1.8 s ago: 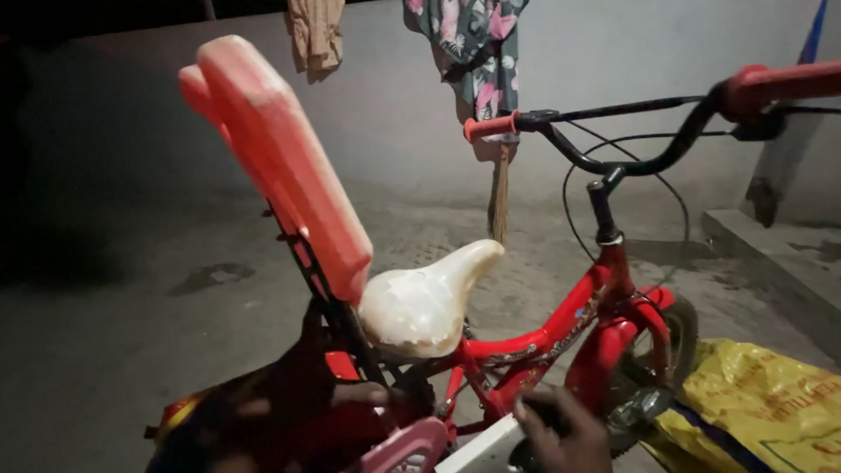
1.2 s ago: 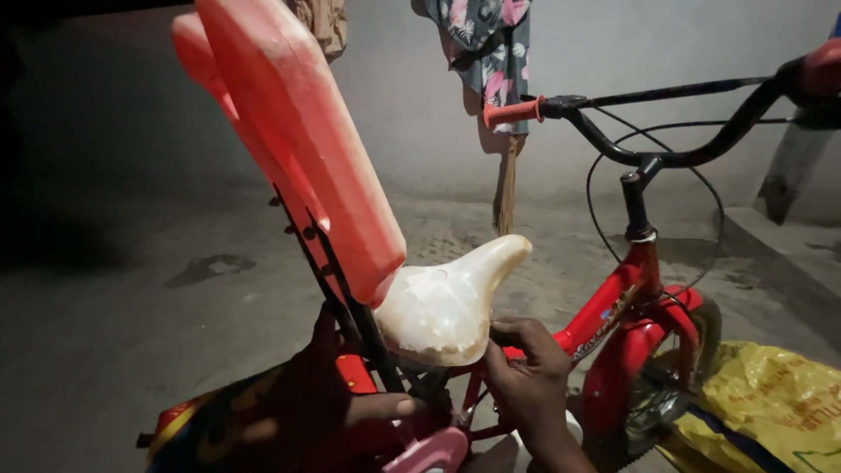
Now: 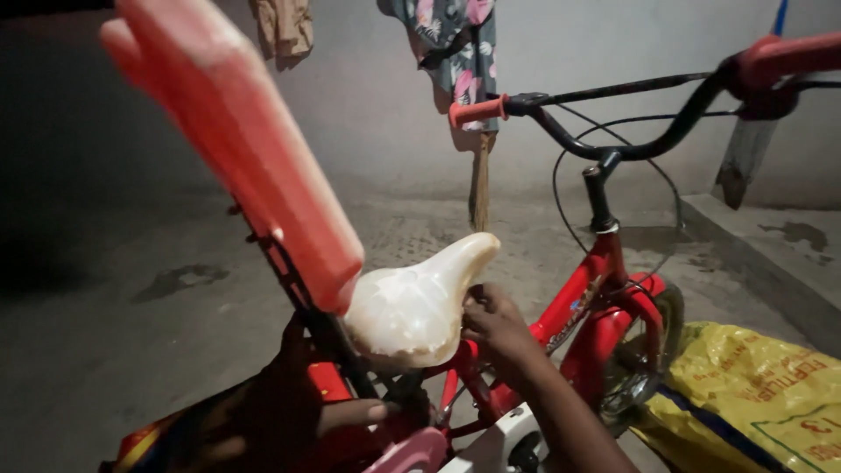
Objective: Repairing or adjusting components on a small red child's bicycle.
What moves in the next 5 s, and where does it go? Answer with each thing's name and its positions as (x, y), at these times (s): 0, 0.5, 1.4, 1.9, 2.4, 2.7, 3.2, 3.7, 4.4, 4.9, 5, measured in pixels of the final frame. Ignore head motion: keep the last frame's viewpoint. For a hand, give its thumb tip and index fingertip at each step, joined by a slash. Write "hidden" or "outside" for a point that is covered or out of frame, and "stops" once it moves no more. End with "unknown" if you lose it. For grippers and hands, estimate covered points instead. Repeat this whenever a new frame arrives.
small metal seat clamp nut: hidden hidden (451, 330) (454, 333) (468, 335) hidden hidden hidden (469, 333) (471, 331) (479, 335)
right hand: (469, 300)/(469, 292) (461, 307)/(454, 297) (461, 319)/(463, 306) (462, 325)/(463, 322) (455, 352)/(464, 334) (463, 361)/(466, 335) (470, 363)/(472, 336) (464, 349)/(472, 334) (455, 359)/(478, 336) (455, 368)/(471, 330) (449, 390)/(467, 360)

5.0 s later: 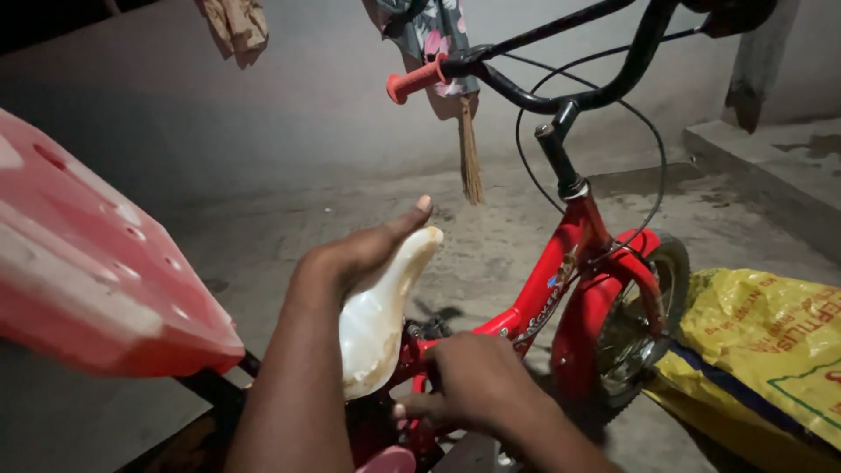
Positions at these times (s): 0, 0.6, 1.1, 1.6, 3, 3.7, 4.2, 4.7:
flat metal wrench: hidden hidden hidden hidden hidden (460, 308) (469, 359) (428, 343)
left hand: (427, 204)/(415, 229) (433, 200)/(422, 223) (437, 204)/(423, 225) (440, 211)/(426, 214) (448, 199)/(440, 218) (451, 202)/(435, 211) stops
right hand: (402, 400)/(426, 358) (413, 326)/(429, 323) (411, 341)/(429, 333) (421, 329)/(438, 336) outside/(522, 456) (488, 295)/(464, 290) (481, 410)/(486, 376) (418, 369)/(433, 318)

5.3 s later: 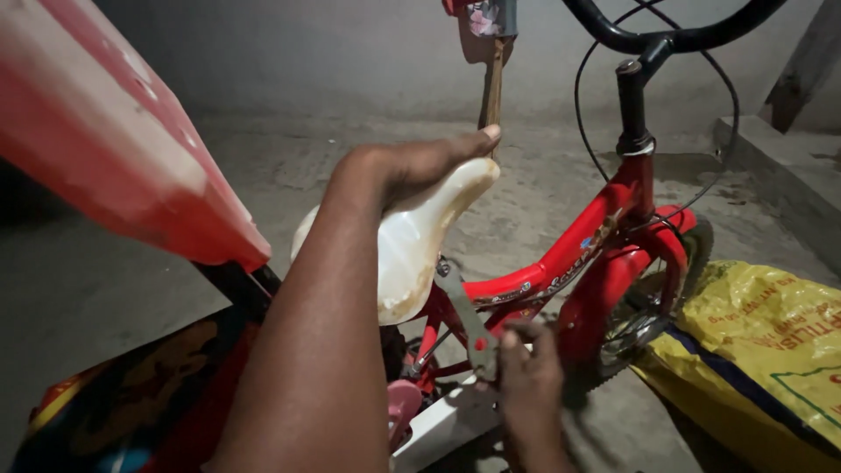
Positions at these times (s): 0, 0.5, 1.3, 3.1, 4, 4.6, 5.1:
flat metal wrench: (470, 322) (426, 320) (489, 299) (519, 423) (484, 232) (502, 288) (474, 319)
left hand: (496, 136)/(475, 163) (499, 136)/(478, 168) (511, 138)/(482, 167) (520, 138)/(494, 164) (516, 132)/(500, 184) (513, 139)/(490, 158) (503, 145)/(489, 181)
right hand: (506, 334)/(505, 326) (405, 413)/(391, 353) (543, 292)/(530, 305) (507, 439)/(521, 358) (513, 215)/(521, 156) (547, 299)/(541, 295) (499, 340)/(484, 355)

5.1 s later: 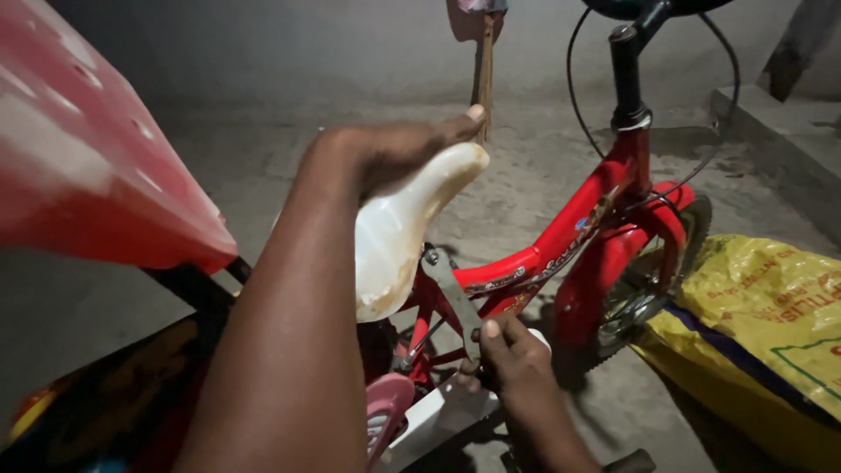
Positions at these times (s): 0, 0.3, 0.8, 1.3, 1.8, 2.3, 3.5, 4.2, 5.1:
flat metal wrench: (459, 302) (410, 321) (489, 284) (474, 237) (415, 306) (489, 240) (453, 293) (411, 275) (477, 225)
small metal seat clamp nut: (432, 256) (428, 261) (426, 254) (435, 257) (424, 251) (433, 247) (427, 236) hidden (424, 241)
left hand: (480, 113)/(469, 154) (480, 116)/(463, 166) (473, 110)/(462, 143) (489, 111)/(463, 145) (474, 104)/(466, 158) (485, 98)/(458, 128) (481, 88)/(453, 107) (486, 102)/(458, 124) (474, 95)/(458, 123)
right hand: (486, 323)/(471, 338) (421, 337)/(399, 342) (509, 310)/(505, 292) (515, 236)/(492, 221) (425, 321)/(409, 342) (519, 238)/(530, 230) (434, 370)/(474, 302) (382, 384)/(375, 298) (529, 202)/(534, 215)

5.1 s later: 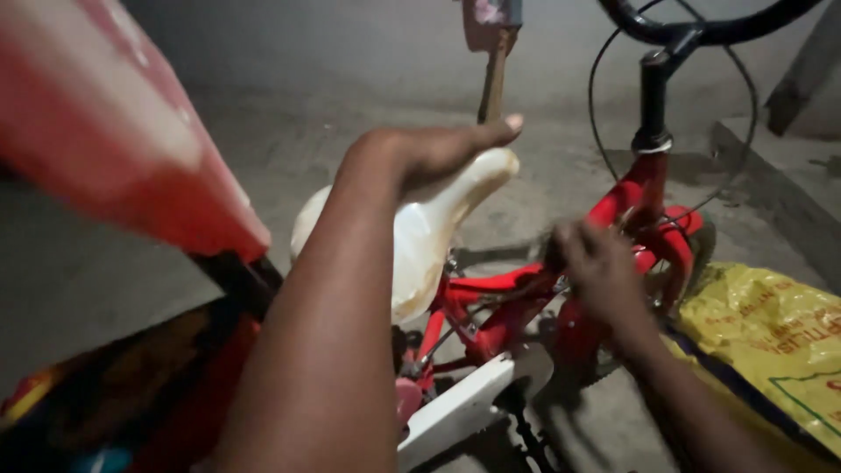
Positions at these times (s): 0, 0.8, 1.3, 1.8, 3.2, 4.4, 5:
flat metal wrench: (506, 254) (448, 335) (441, 336) (575, 199) (510, 237) (484, 241) (504, 274)
small metal seat clamp nut: (451, 264) (455, 266) (462, 268) (466, 267) (467, 277) (457, 276) (457, 272)
right hand: (562, 236)/(565, 249) (437, 424)/(457, 371) (454, 433)/(414, 397) (601, 179)/(606, 182) (559, 182)/(561, 180) (503, 227)/(499, 193) (526, 273)/(534, 283)

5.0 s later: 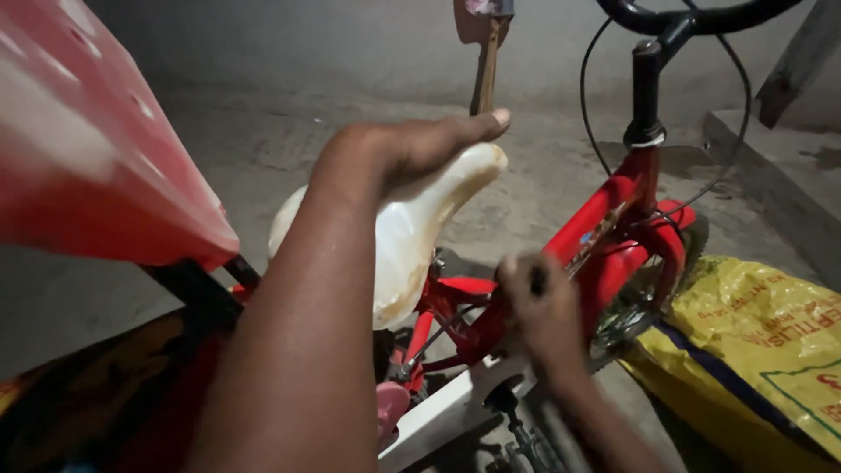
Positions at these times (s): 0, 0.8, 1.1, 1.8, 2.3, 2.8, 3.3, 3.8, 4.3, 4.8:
flat metal wrench: (484, 269) (430, 319) (450, 359) (472, 237) (470, 241) (473, 250) (452, 309) (507, 299) (464, 240) (483, 255)
right hand: (504, 267)/(513, 277) (461, 338)/(437, 351) (482, 376)/(478, 363) (510, 223)/(484, 216) (499, 225)/(488, 219) (495, 237)/(509, 220) (466, 328)/(455, 337) (522, 311)/(529, 312) (489, 233)/(487, 210) (499, 247)/(526, 248)

